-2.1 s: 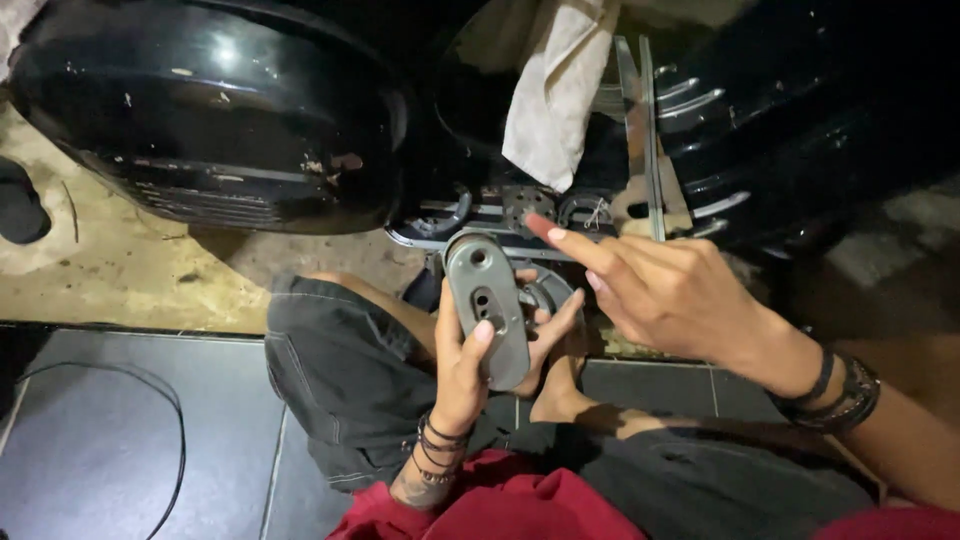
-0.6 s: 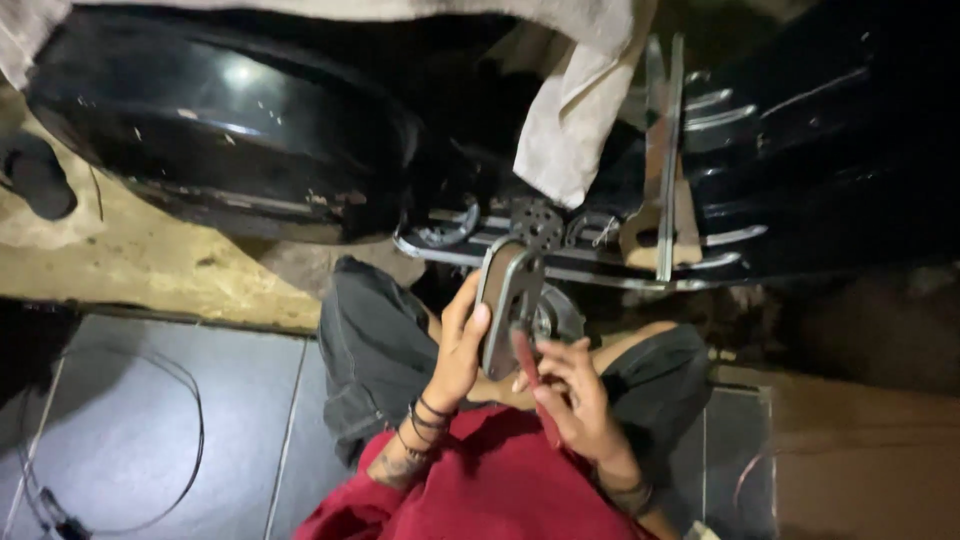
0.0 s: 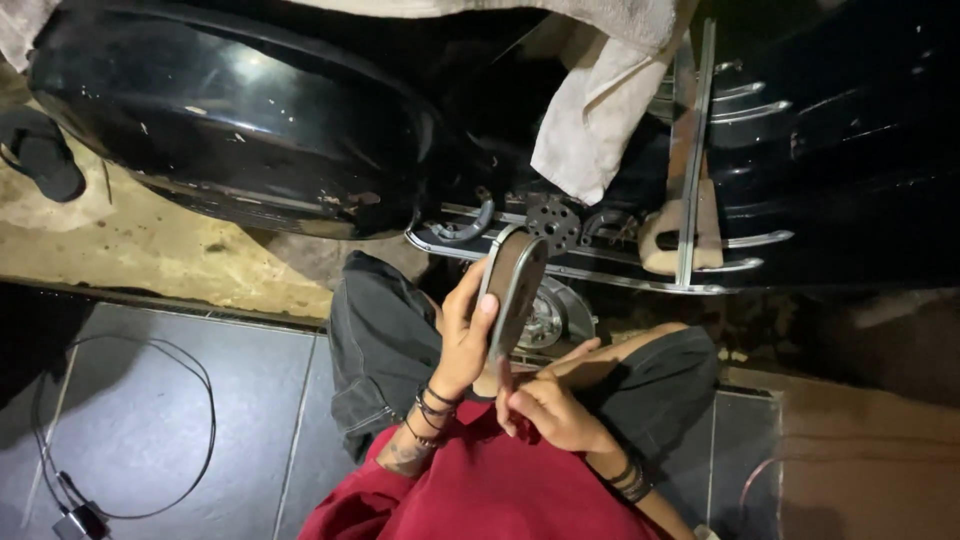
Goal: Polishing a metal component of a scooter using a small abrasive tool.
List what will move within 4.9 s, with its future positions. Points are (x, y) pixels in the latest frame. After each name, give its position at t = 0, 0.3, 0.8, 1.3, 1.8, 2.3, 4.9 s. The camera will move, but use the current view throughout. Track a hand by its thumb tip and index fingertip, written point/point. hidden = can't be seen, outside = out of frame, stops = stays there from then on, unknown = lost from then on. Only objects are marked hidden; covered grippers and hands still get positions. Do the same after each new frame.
oval metal air filter: (513, 293) (511, 288) (484, 276) (497, 282) (521, 301) (583, 341) (537, 351)
small red brush: (506, 384) (507, 373) (529, 331) (508, 334) (618, 280) (646, 292) (594, 316)
left hand: (493, 299)/(499, 259) (490, 296)/(500, 256) (469, 287)/(474, 243) (473, 287)/(492, 255) (508, 294)/(521, 270) (579, 347)/(568, 283) unknown
right hand: (507, 397)/(508, 428) (512, 381)/(506, 414) (530, 335)/(519, 377) (503, 348)/(513, 371) (614, 303)/(587, 332) (603, 346)/(587, 302) (557, 356)/(566, 316)

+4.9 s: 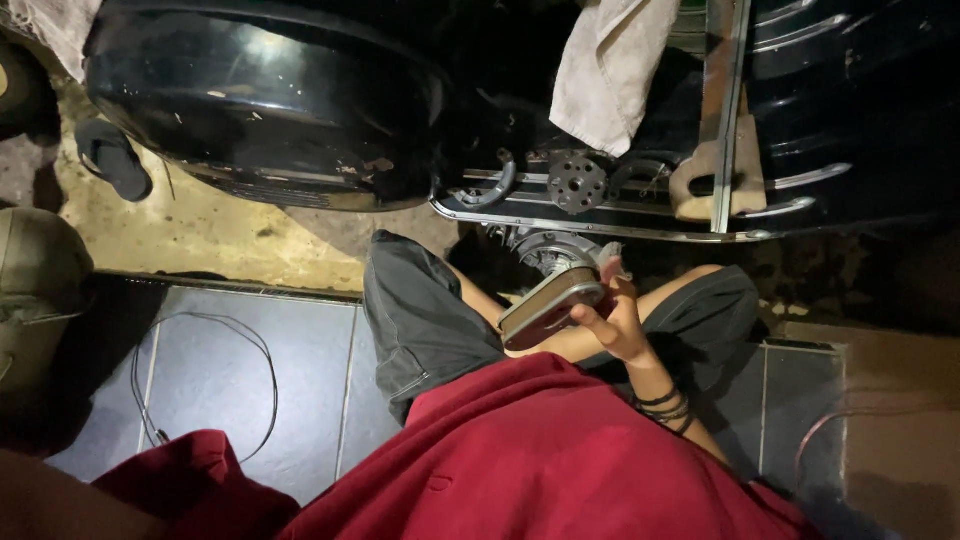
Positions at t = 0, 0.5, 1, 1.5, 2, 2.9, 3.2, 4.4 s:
oval metal air filter: (552, 309) (552, 310) (550, 290) (539, 285) (517, 275) (482, 246) (496, 253) (456, 230)
small red brush: (610, 270) (609, 272) (620, 255) (606, 257) (547, 291) (519, 302) (538, 298) (552, 271)
right hand: (572, 313)/(581, 272) (570, 315)/(583, 275) (572, 297)/(592, 272) (554, 296)/(573, 271) (561, 308)/(550, 293) (537, 304)/(532, 328) (536, 304)/(533, 304) (572, 289)/(558, 288)

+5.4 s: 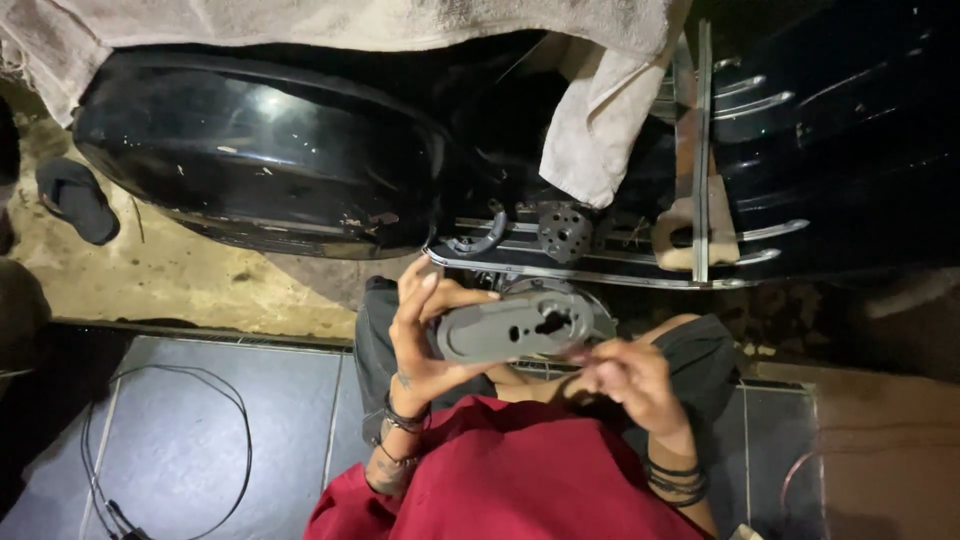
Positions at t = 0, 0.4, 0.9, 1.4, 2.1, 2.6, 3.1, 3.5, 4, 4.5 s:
oval metal air filter: (510, 328) (505, 343) (516, 356) (527, 365) (546, 351) (534, 341) (503, 334) (473, 319) (487, 318) (493, 313)
small red brush: (578, 357) (553, 371) (562, 366) (561, 391) (579, 357) (571, 359) (575, 348) (530, 361) stops
left hand: (512, 359)/(437, 274) (521, 389)/(497, 304) (529, 399)/(520, 310) (541, 411)/(536, 325) (560, 392)/(550, 312) (557, 382)/(537, 297) (507, 362)/(488, 270) (474, 338)/(444, 262) (495, 337)/(460, 261) (502, 332)/(468, 256)
right hand: (596, 366)/(579, 367) (571, 375)/(566, 390) (571, 372)/(561, 386) (558, 383)/(553, 402) (585, 367)/(578, 365) (582, 366)/(577, 358) (598, 365)/(585, 336) (552, 380)/(538, 359) (554, 382)/(545, 364) (555, 382)/(546, 358)

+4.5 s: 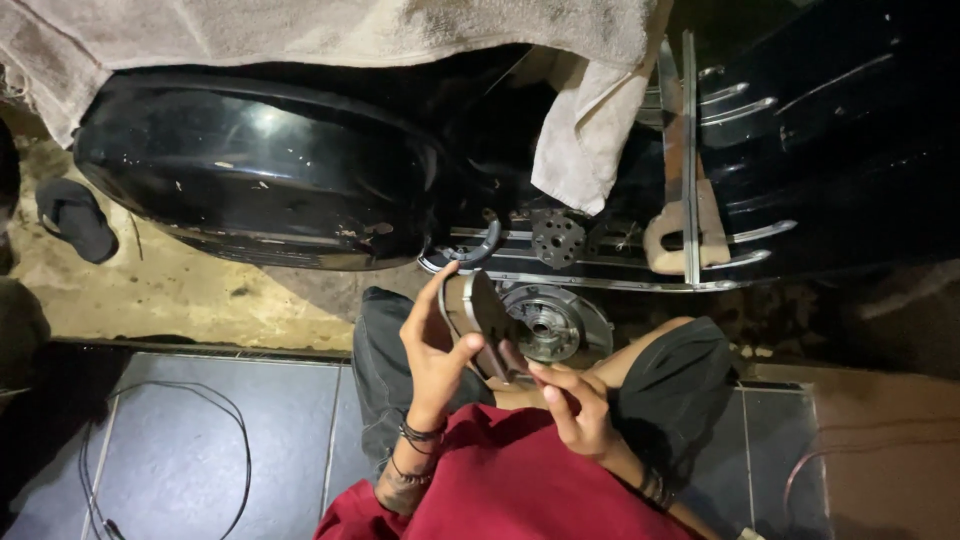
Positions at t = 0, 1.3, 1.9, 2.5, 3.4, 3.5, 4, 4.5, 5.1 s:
oval metal air filter: (480, 322) (487, 327) (474, 324) (511, 358) stops
small red brush: (521, 364) (532, 367) (518, 364) (538, 368) (574, 328) (552, 359) (558, 346) (542, 363) (560, 346)
left hand: (488, 340)/(455, 268) (493, 340)/(482, 284) (466, 318)/(484, 282) (516, 338)/(539, 309) (519, 341)/(537, 305) (523, 342)/(544, 315) (521, 340)/(536, 298) (518, 339)/(534, 293) (520, 344)/(542, 304)
right hand: (546, 389)/(536, 366) (543, 384)/(532, 365) (533, 380)/(522, 358) (534, 366)/(556, 352) (573, 337)/(585, 321) (546, 360)/(563, 347) (554, 351)/(570, 336) (535, 367)/(552, 349) (556, 354)/(569, 339)

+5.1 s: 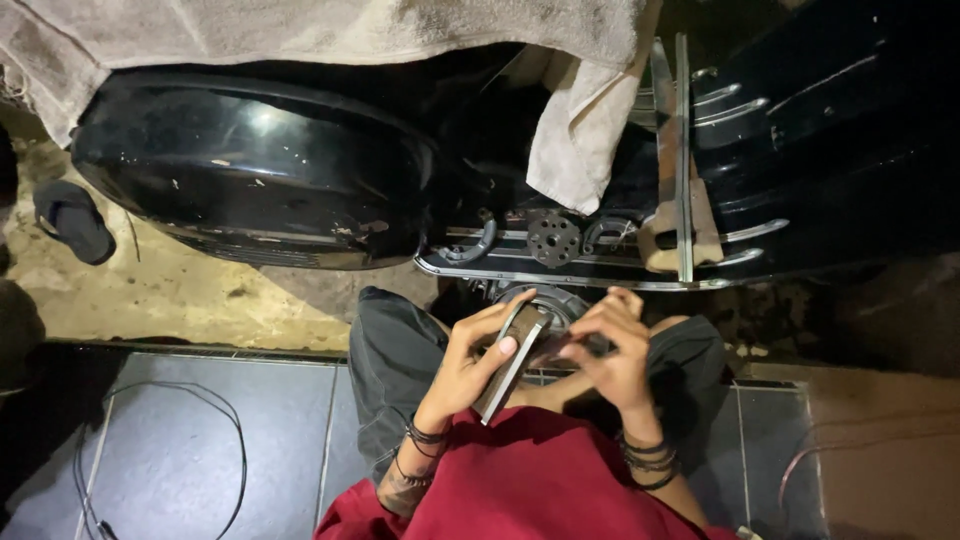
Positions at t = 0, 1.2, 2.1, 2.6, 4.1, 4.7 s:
oval metal air filter: (511, 357) (518, 352) (498, 333) (499, 336) (503, 347) (504, 347)
small red brush: (558, 343) (537, 373) (520, 384) (521, 369) (533, 350) (535, 341)
left hand: (518, 341)/(541, 301) (525, 344)/(539, 295) (501, 327)/(500, 272) (514, 346)/(497, 283) (511, 342)/(507, 285) (518, 346)/(508, 284)
right hand: (554, 352)/(567, 337) (523, 391)/(540, 366) (518, 388)/(531, 356) (524, 385)/(532, 366) (537, 371)/(543, 341) (534, 363)/(547, 333)

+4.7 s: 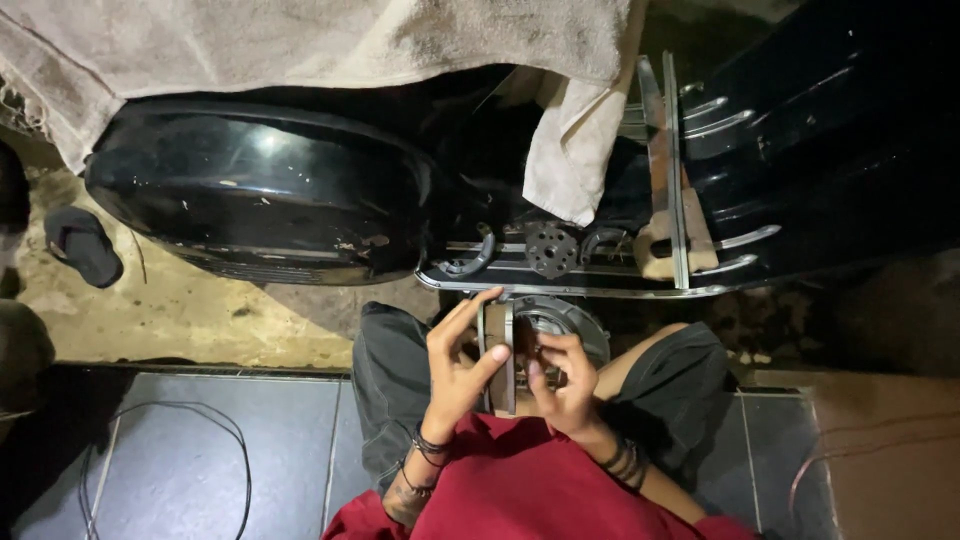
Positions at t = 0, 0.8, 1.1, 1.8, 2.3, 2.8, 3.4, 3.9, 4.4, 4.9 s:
oval metal air filter: (498, 353) (497, 361) (504, 363) (505, 367) (506, 365) (482, 326) (512, 323) (524, 335) (531, 342) (501, 318)
small red brush: (531, 348) (526, 373) (530, 368) (534, 352) (536, 352) (528, 373) (542, 343) (555, 345) (565, 336) (540, 340)
left hand: (512, 351)/(501, 291) (506, 358)/(502, 300) (514, 359)/(510, 300) (505, 358)/(514, 308) (510, 357)/(513, 310) (493, 358)/(439, 307) (544, 355)/(497, 296) (548, 396)/(521, 313) (556, 395)/(540, 363) (507, 342)/(515, 332)
right hand: (531, 369)/(542, 339) (530, 393)/(538, 368) (533, 387)/(542, 359) (542, 377)/(549, 347) (542, 379)/(548, 349) (528, 387)/(536, 363) (553, 345)/(547, 329) (559, 351)/(563, 341) (569, 348)/(564, 341) (548, 346)/(544, 334)

